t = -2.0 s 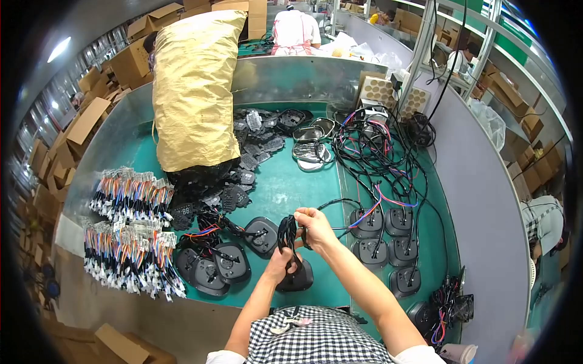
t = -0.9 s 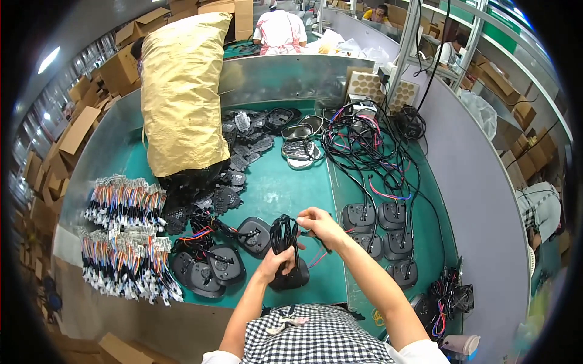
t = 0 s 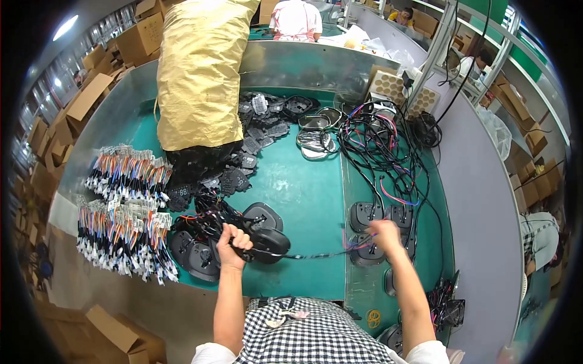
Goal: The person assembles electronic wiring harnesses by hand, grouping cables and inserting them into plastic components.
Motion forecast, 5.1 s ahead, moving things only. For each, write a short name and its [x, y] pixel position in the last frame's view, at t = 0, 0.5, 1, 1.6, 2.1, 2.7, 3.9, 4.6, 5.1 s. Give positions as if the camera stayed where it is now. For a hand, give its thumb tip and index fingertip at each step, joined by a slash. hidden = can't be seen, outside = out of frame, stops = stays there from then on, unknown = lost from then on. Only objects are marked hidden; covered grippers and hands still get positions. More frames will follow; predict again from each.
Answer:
black display unit with cable: [269, 246] [291, 249] [287, 272] [282, 265] [275, 259] [297, 269] [296, 267] [270, 274] [286, 281]
yellow rubber band: hidden hidden hidden hidden hidden hidden [319, 226] [309, 241] hidden
left hand: [223, 223]/[233, 236] [248, 219]/[258, 226] [296, 245]/[303, 234] [305, 252]/[302, 251] [261, 230]/[261, 227] [302, 251]/[302, 251] [307, 245]/[306, 249] [315, 264]/[310, 264] [306, 250]/[299, 248]
right hand: [370, 232]/[372, 229] [293, 281]/[296, 266] [315, 222]/[317, 227] [297, 205]/[290, 207] [318, 277]/[316, 284] [318, 217]/[315, 226] [315, 233]/[306, 219] [300, 246]/[304, 233] [299, 252]/[313, 228]

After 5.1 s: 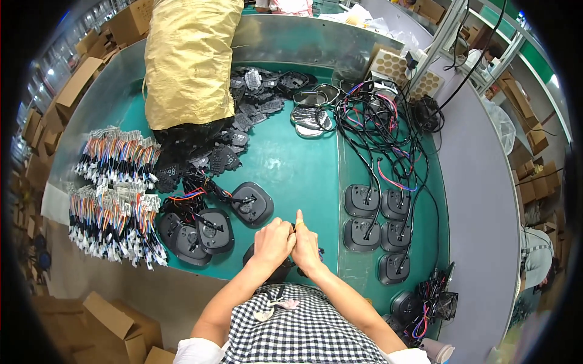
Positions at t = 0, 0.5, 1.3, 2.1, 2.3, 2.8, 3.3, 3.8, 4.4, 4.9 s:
black display unit with cable: [273, 268] [278, 266] [256, 258] [250, 256] [249, 255] [253, 253] [229, 221] [205, 226] [227, 230] [227, 230]
yellow rubber band: hidden hidden hidden hidden hidden hidden hidden [357, 302] [373, 303] [362, 286]
left hand: [294, 235]/[287, 232] [279, 232]/[275, 231] [294, 240]/[288, 243] [272, 236]/[271, 242] [286, 241]/[285, 249] [296, 242]/[282, 217] [208, 179]/[190, 189] [200, 173]/[175, 180] [351, 289]/[357, 280] [353, 265]/[353, 266]
right hand: [288, 236]/[302, 211] [290, 248]/[291, 230] [300, 246]/[304, 226] [296, 247]/[300, 235] [303, 239]/[309, 227] [283, 230]/[288, 206] [385, 276]/[387, 271] [356, 305]/[361, 302] [376, 305]/[379, 303] [376, 296]/[376, 289]

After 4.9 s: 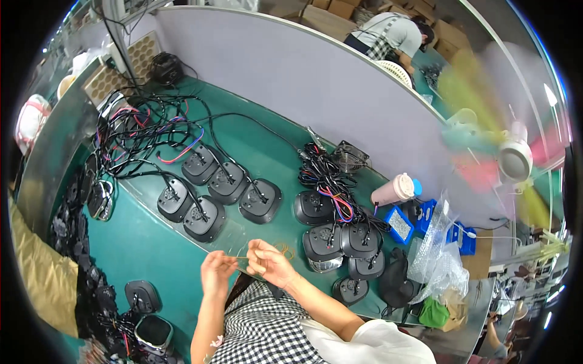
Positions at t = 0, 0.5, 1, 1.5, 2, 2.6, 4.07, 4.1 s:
black display unit with cable: [204, 219] [204, 219] [207, 220] [188, 244] [189, 335] [185, 310] stops
yellow rubber band: [242, 258] [225, 266] hidden hidden hidden hidden hidden hidden
left hand: [218, 253]/[221, 253] [222, 265]/[219, 267] [209, 201]/[205, 204] [168, 227]/[172, 220] [142, 331]/[149, 327] [146, 289]/[155, 275] [168, 283]/[163, 274] [166, 282]/[162, 275]
right hand: [257, 253]/[252, 247] [234, 269]/[227, 265] [248, 218]/[231, 223] [198, 205]/[180, 173] [191, 210]/[179, 199] [194, 294]/[178, 296] [127, 276]/[124, 270] [126, 279]/[124, 273]

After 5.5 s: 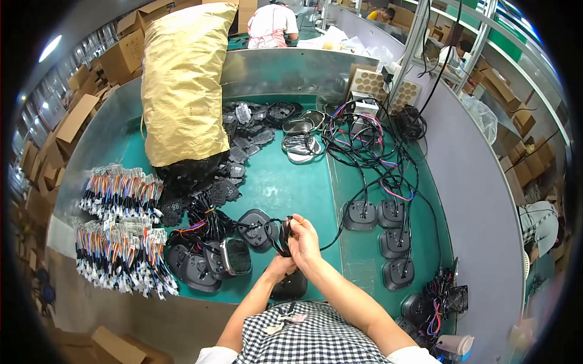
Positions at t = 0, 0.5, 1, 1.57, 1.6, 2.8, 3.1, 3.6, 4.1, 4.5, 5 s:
black display unit with cable: [290, 284] [279, 276] [283, 283] [287, 284] [287, 284] [285, 283] [286, 284] [280, 281] [292, 284] stops
left hand: [304, 257]/[298, 256] [250, 235]/[259, 242] [286, 242]/[296, 244] [296, 255]/[296, 253] [295, 253]/[295, 253] [294, 256]/[293, 261] [302, 262]/[299, 262] [271, 244]/[271, 238] [297, 258]/[302, 253] [300, 258]/[306, 255] [296, 254]/[302, 249]
right hand: [294, 220]/[294, 215] [315, 282]/[318, 278] [306, 227]/[303, 223] [276, 218]/[275, 215] [274, 218]/[274, 215] [297, 218]/[299, 220] [296, 217]/[290, 220] [287, 291]/[292, 280] [322, 229]/[318, 235] [309, 224]/[305, 229] [306, 247]/[310, 244]

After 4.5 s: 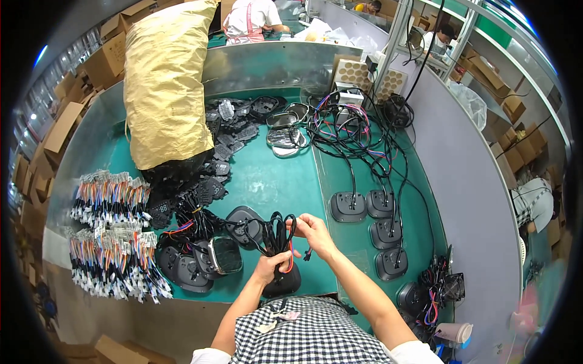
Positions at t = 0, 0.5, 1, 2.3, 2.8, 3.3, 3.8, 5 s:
left hand: [289, 253]/[296, 250] [285, 250]/[291, 245] [290, 254]/[293, 255] [282, 252]/[283, 246] [284, 258]/[285, 252] [290, 263]/[291, 262] [296, 255]/[298, 255] [289, 249]/[287, 255]
right hand: [297, 218]/[292, 224] [294, 242]/[298, 239] [303, 222]/[309, 212] [295, 247]/[294, 248] [286, 266]/[290, 262] [296, 236]/[284, 233] [302, 234]/[300, 236] [294, 231]/[284, 222]

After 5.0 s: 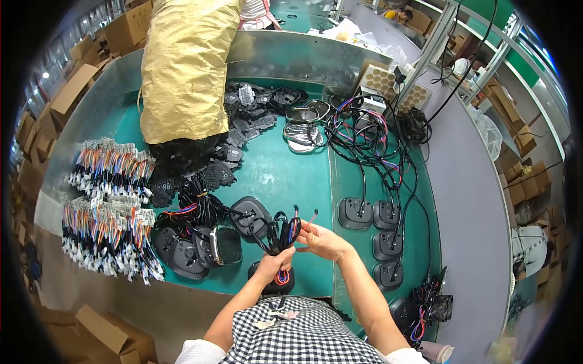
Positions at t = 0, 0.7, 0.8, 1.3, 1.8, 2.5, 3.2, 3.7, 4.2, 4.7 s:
black display unit with cable: [276, 280] [261, 276] [260, 275] [273, 282] [252, 275] [251, 279] [251, 277] [274, 278] [255, 276] [255, 279]
yellow rubber band: [307, 235] [304, 242] [304, 243] [304, 245] [300, 250] [284, 262] [289, 266] [298, 255] [292, 254] hidden
left hand: [293, 248]/[290, 254] [300, 261]/[296, 263] [302, 262]/[297, 263] [286, 261]/[286, 251] [291, 256]/[288, 254] [278, 257]/[273, 260] [283, 256]/[279, 260] [287, 246]/[286, 239] [300, 259]/[300, 261] [303, 257]/[295, 244]
right hand: [304, 233]/[291, 220] [291, 248]/[301, 230] [292, 247]/[299, 229] [297, 252]/[303, 237] [289, 256]/[294, 242] [285, 264]/[290, 257] [288, 248]/[294, 245] [287, 236]/[298, 235] [289, 230]/[297, 231] [291, 232]/[299, 234]

